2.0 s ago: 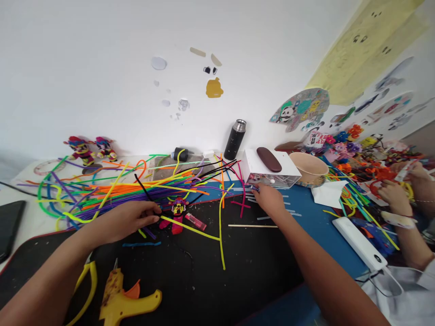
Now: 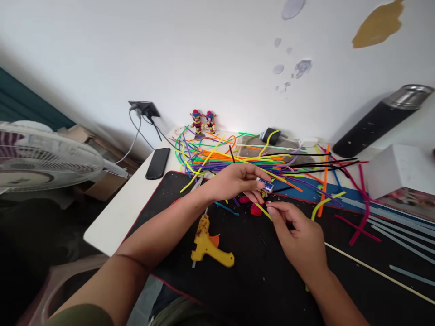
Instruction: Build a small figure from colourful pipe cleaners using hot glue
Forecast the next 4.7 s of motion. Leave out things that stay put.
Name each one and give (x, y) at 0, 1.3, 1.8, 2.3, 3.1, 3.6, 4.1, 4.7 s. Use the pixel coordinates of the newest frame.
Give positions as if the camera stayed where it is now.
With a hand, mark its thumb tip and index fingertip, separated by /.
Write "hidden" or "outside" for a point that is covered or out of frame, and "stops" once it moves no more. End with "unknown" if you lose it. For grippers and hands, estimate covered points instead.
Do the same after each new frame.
small clear and blue plastic box: (268, 187) (270, 182) (267, 180) (275, 185) (295, 183) (283, 183) (283, 188) (279, 179)
long yellow pipe cleaner: (269, 216) hidden hidden hidden (257, 204) hidden hidden (257, 204)
left hand: (273, 188)/(270, 184) (279, 188)/(266, 181) (279, 190)/(267, 182) (284, 191)/(276, 184) (285, 191)/(274, 181) (290, 193)/(272, 183) (290, 202)/(278, 183) (272, 185)/(263, 174)
right hand: (271, 208)/(266, 207) (263, 212)/(260, 213) (260, 213)/(257, 211) (261, 212)/(256, 209) (260, 214)/(253, 211) stops

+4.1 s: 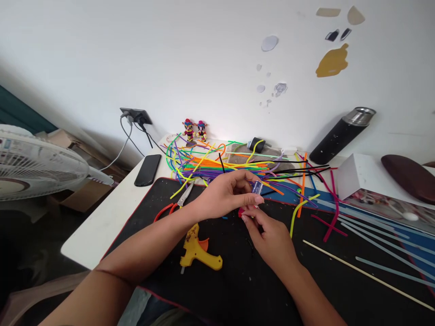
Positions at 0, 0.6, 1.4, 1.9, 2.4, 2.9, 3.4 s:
small clear and blue plastic box: (258, 188) (247, 180) (249, 182) (249, 184) (249, 179) (251, 178) (251, 182)
left hand: (268, 201)/(260, 186) (255, 188)/(248, 179) (258, 191)/(254, 181) (260, 188)/(253, 184) (253, 186)/(254, 174) (256, 186)/(254, 176) (258, 191)/(255, 179)

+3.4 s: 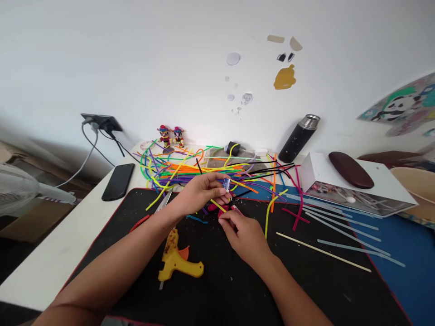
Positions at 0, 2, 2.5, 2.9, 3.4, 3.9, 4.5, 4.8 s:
long yellow pipe cleaner: (222, 208) (227, 214) (231, 216) (231, 215) (220, 211) (218, 209) (213, 208) (212, 207)
right hand: (222, 220)/(219, 221) (214, 228)/(214, 231) (214, 229)/(212, 233) (215, 228)/(213, 231) (215, 213)/(213, 217) (218, 200)/(217, 201) (214, 205)/(214, 208) (213, 205)/(212, 208)

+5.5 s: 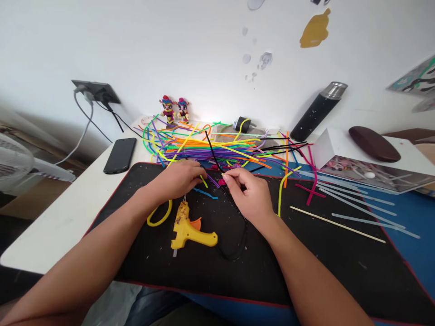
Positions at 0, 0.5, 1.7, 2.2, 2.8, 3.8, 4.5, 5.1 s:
long yellow pipe cleaner: (226, 177) hidden hidden (234, 182) (243, 191) hidden hidden (225, 172)
short yellow pipe cleaner: (203, 179) (202, 169) (209, 164) (214, 162) (230, 147) (211, 162) (224, 170) (215, 151)
small pink and blue pipe cleaner piece: (222, 182) (222, 182) (222, 182) (222, 182) (222, 182) (193, 127) (219, 174) (201, 149)
left hand: (201, 179)/(205, 181) (199, 154)/(193, 155) (201, 155)/(197, 156) (202, 152)/(197, 156) (205, 161)/(203, 165) (196, 138)/(188, 139) (216, 174)/(210, 174) (206, 153)/(200, 153)
right hand: (226, 176)/(224, 179) (225, 176)/(223, 180) (224, 175)/(222, 183) (231, 169)/(229, 179) (247, 157)/(241, 168) (232, 171)/(230, 179) (227, 177)/(224, 180) (225, 175)/(222, 178)

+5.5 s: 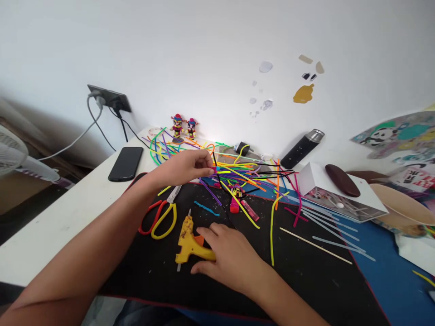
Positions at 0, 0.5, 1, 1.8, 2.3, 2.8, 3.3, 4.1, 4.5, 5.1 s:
yellow hot glue gun: (190, 245) (192, 240) (238, 178) (255, 186) (252, 187) stops
short yellow pipe cleaner: (224, 172) (219, 162) (222, 164) (225, 166) stops
small pink and blue pipe cleaner piece: (215, 169) (207, 158) (207, 154) (224, 167) hidden hidden hidden hidden hidden hidden
left hand: (215, 172)/(210, 171) (209, 162)/(205, 162) (205, 158)/(201, 158) (217, 169)/(213, 171) (221, 171)/(216, 172) (223, 173)/(217, 175) (222, 173)/(216, 177) (217, 175)/(218, 180) stops
right hand: (189, 269)/(196, 235) (193, 252)/(194, 239) (243, 180)/(228, 185) (250, 181)/(241, 194) (245, 184)/(243, 207) stops

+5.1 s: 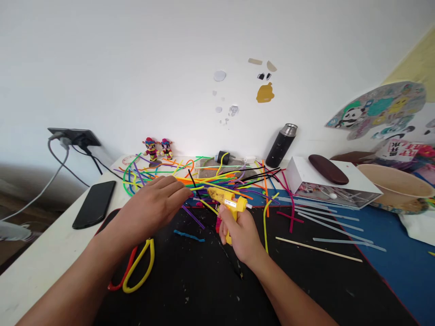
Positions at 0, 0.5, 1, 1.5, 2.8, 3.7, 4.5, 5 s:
yellow hot glue gun: (228, 202) (228, 202) (229, 202) (229, 201) (230, 202) (184, 251) (172, 274) (172, 274)
short yellow pipe cleaner: (198, 188) (199, 189) (199, 189) (199, 188) (197, 189) (188, 173) (211, 193) (222, 201)
small pink and blue pipe cleaner piece: hidden hidden hidden hidden hidden (176, 178) (200, 197) (213, 207)
left hand: (186, 197)/(189, 202) (187, 198)/(191, 202) (187, 199)/(190, 202) (187, 198)/(190, 202) (189, 197)/(189, 201) (174, 180)/(170, 179) (201, 198)/(196, 196) (214, 210)/(208, 208)
right hand: (217, 203)/(223, 228) (216, 204)/(224, 231) (216, 204)/(224, 231) (216, 203)/(223, 231) (217, 203)/(224, 229) (185, 266)/(191, 253) (195, 230)/(193, 228) (216, 205)/(217, 210)

